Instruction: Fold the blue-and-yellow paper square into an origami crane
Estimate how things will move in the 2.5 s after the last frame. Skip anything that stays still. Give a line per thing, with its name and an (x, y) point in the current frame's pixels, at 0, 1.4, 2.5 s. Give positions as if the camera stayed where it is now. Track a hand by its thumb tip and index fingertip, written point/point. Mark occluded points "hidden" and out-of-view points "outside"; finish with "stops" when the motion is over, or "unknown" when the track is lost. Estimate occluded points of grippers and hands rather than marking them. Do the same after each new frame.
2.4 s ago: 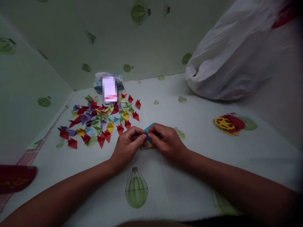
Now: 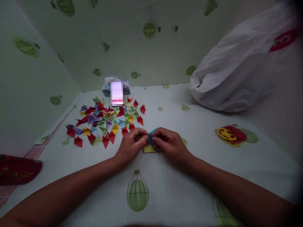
small blue origami paper crane: (151, 138) (150, 139) (146, 129)
left hand: (149, 137)/(148, 137) (149, 138)/(149, 138) (144, 130)/(143, 131)
right hand: (153, 138)/(152, 141) (152, 139)/(153, 138) (158, 129)/(159, 132)

